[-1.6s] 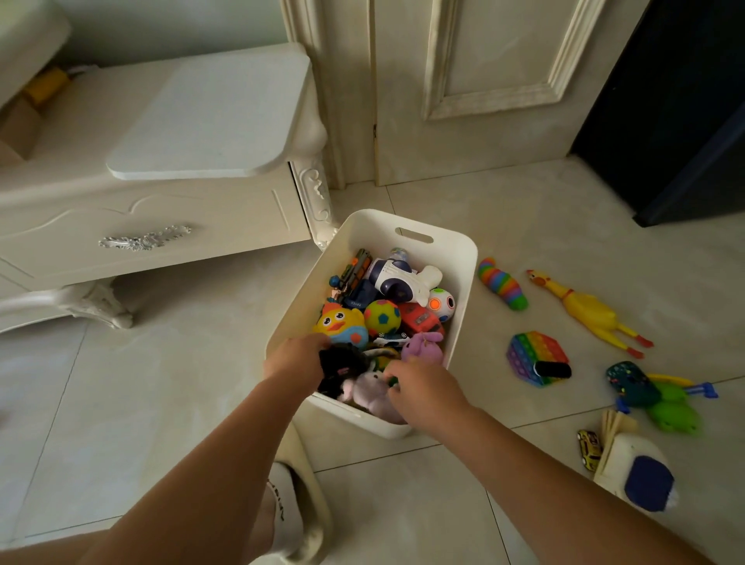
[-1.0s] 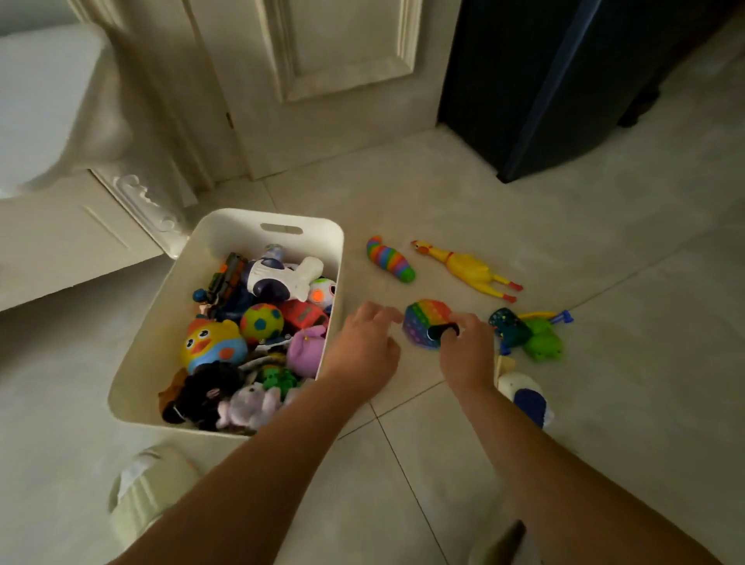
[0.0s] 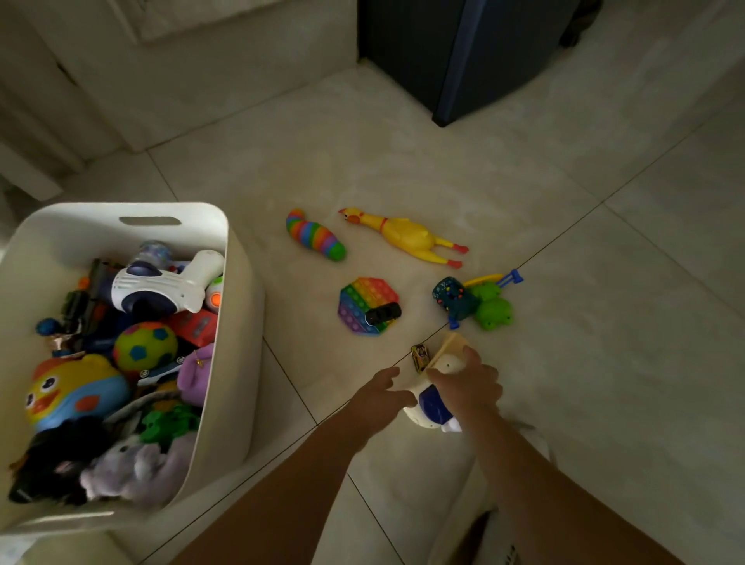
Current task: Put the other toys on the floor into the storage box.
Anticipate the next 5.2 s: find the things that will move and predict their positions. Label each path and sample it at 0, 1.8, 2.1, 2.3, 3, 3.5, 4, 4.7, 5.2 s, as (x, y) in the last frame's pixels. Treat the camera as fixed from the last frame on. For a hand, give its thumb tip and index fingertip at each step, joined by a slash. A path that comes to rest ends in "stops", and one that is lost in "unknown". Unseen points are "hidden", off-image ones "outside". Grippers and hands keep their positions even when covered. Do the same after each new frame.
cream and blue toy with white figure: (435, 400) (315, 352) (99, 333) outside (22, 261) (13, 305) (161, 348) (171, 353) (171, 353)
wooden clappers with red string: (452, 347) (404, 374) (274, 327) (185, 295) (197, 255) (204, 252) (211, 272) stops
left hand: (414, 401)/(400, 367) (325, 333)/(331, 331) (129, 307)/(174, 304) outside/(12, 314) (68, 285)/(11, 248) (37, 297)/(0, 295) (151, 335)/(152, 315) (118, 295)/(118, 270) (360, 350)/(361, 338)
right hand: (422, 373)/(462, 349) (389, 309)/(376, 310) (240, 268)/(220, 257) (145, 267)/(152, 252) (191, 293)/(189, 258) (164, 297)/(169, 255) (137, 303)/(154, 278) (212, 241)/(199, 234) (405, 357)/(423, 336)

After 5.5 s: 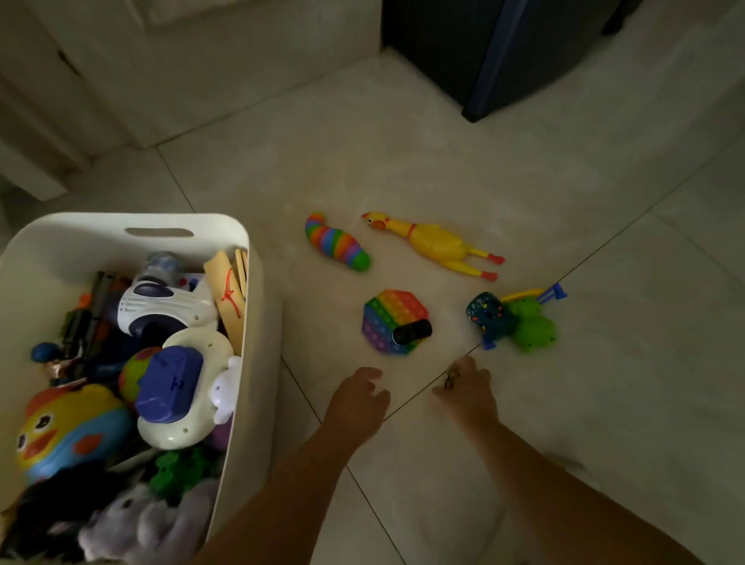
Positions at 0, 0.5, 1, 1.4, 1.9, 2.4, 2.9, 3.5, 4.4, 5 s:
small yellow toy car: (451, 379) hidden hidden hidden (109, 471) outside stops
small black toy car: (412, 332) (413, 331) (409, 348) (267, 328) outside hidden hidden hidden hidden hidden
rainbow octagonal pop-it: (395, 322) (395, 322) (391, 304) (205, 264) outside outside outside (98, 296) (106, 292) (106, 292)
left hand: (386, 393)/(381, 376) (379, 349)/(354, 327) (388, 316)/(388, 319) (178, 279)/(188, 282) outside outside outside (29, 352)/(43, 282) (340, 254)/(344, 220) (339, 252)/(336, 246)
right hand: (438, 387)/(450, 370) (401, 323)/(436, 315) (397, 334)/(401, 318) (255, 281)/(259, 283) outside outside outside (136, 247)/(118, 234) (425, 245)/(430, 211) (429, 261)/(430, 226)

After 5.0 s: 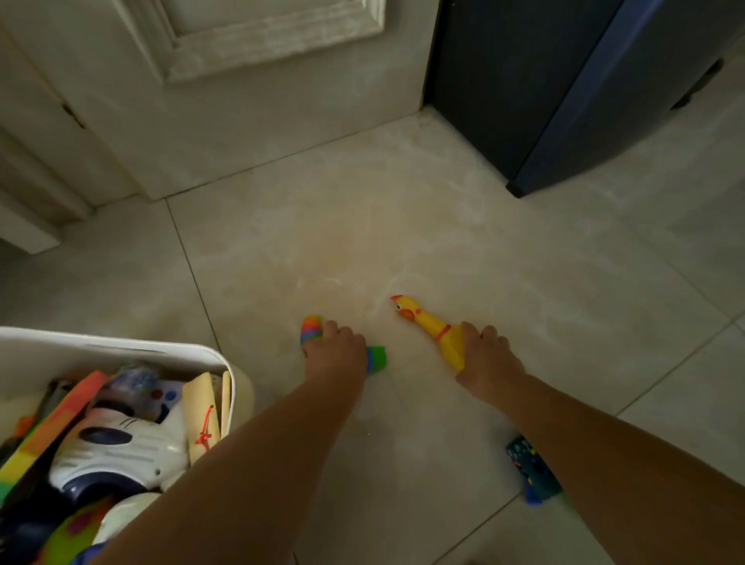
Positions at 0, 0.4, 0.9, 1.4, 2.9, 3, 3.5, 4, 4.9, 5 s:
rainbow slug toy: (340, 348) (390, 292) outside outside outside outside (47, 554) stops
yellow rubber chicken: (456, 348) (442, 271) (65, 439) outside outside stops
dark teal toy with buttons: (533, 466) (533, 466) (533, 466) (533, 466) (533, 466) (533, 466) (533, 466) (533, 466) (468, 460) (455, 444)
green frog toy with yellow and blue parts: (593, 500) (593, 500) (593, 500) (593, 500) (593, 500) (593, 500) (593, 500) (593, 500) (530, 502) (523, 489)
left hand: (353, 352)/(352, 340) (394, 324)/(375, 292) outside outside outside/(91, 516) outside/(106, 517) (349, 478)/(368, 405) (528, 462)/(500, 425) (505, 502)/(461, 448) (497, 484)/(450, 433)
right hand: (462, 370)/(465, 323) (416, 299)/(436, 254) outside outside (77, 478)/(59, 464) (87, 496)/(79, 480) (388, 360)/(356, 362) (635, 429)/(634, 412) (514, 503)/(517, 445) (506, 486)/(508, 430)

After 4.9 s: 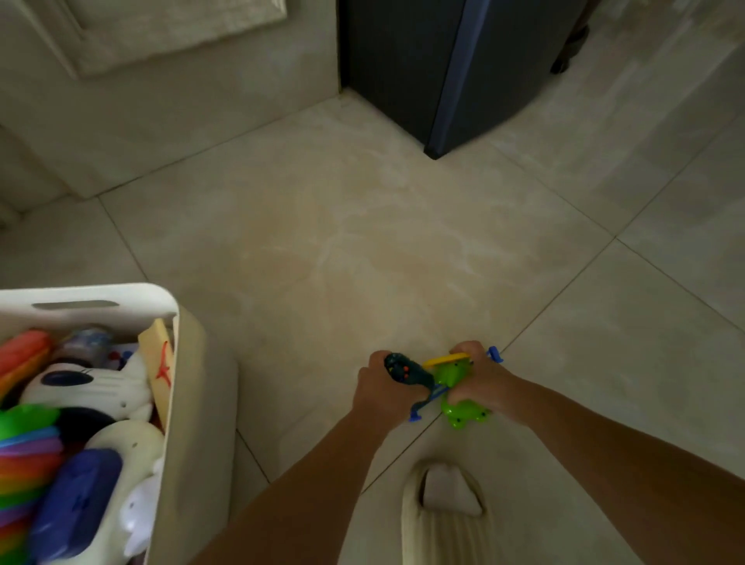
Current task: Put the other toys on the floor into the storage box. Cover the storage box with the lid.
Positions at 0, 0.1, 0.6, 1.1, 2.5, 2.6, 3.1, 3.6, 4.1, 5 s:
dark teal toy with buttons: (407, 370) (391, 355) (56, 342) outside outside outside outside stops
green frog toy with yellow and blue parts: (459, 390) (448, 376) (212, 355) (57, 386) (5, 421) stops
white plastic storage box: (107, 428) (107, 428) (107, 428) (107, 428) (107, 428) (107, 428) (101, 487) (94, 481) (181, 431) hidden
left hand: (436, 390)/(402, 364) (423, 371)/(388, 350) (20, 394)/(7, 302) outside outside outside outside outside outside/(40, 504) unknown
right hand: (449, 397)/(448, 354) (437, 381)/(437, 340) (151, 372)/(170, 277) outside/(59, 357) outside outside (146, 374)/(149, 362) (250, 384)/(258, 368) (339, 445)/(359, 454) outside/(36, 372)

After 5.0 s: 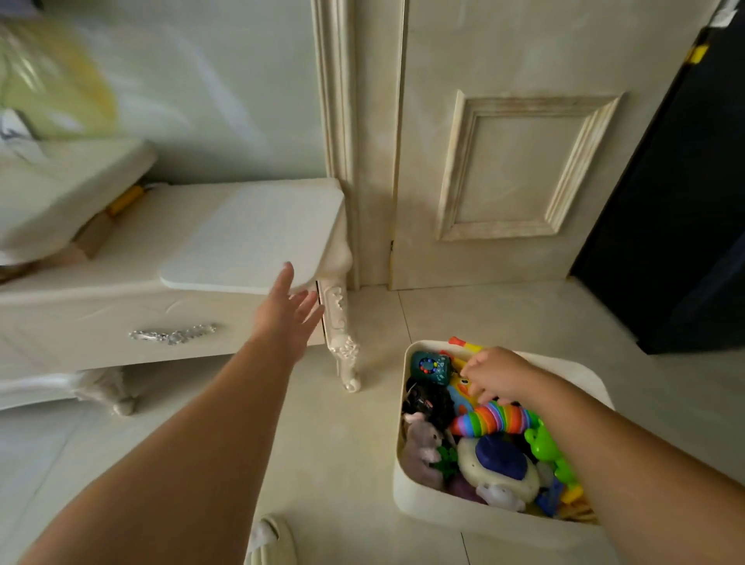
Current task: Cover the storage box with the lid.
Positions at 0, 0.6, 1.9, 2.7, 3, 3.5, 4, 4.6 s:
white plastic storage box: (501, 448) (501, 448) (501, 448) (524, 491) (508, 447) (467, 339) (453, 299) (455, 293)
white rectangular lid: (258, 235) (372, 239) (501, 410) (509, 426) (498, 399) (457, 316) (446, 285) (442, 276)
left hand: (295, 269)/(299, 285) (348, 298)/(354, 286) (428, 382)/(392, 365) (437, 434)/(400, 441) (420, 409)/(407, 415) (396, 339)/(385, 339) (386, 315)/(388, 305) (389, 302)/(382, 297)
right hand: (464, 370)/(458, 375) (536, 303)/(533, 316) (581, 421)/(606, 396) (569, 452)/(627, 481) (567, 419)/(586, 436) (530, 335)/(539, 329) (504, 310)/(503, 300) (499, 302)/(498, 289)

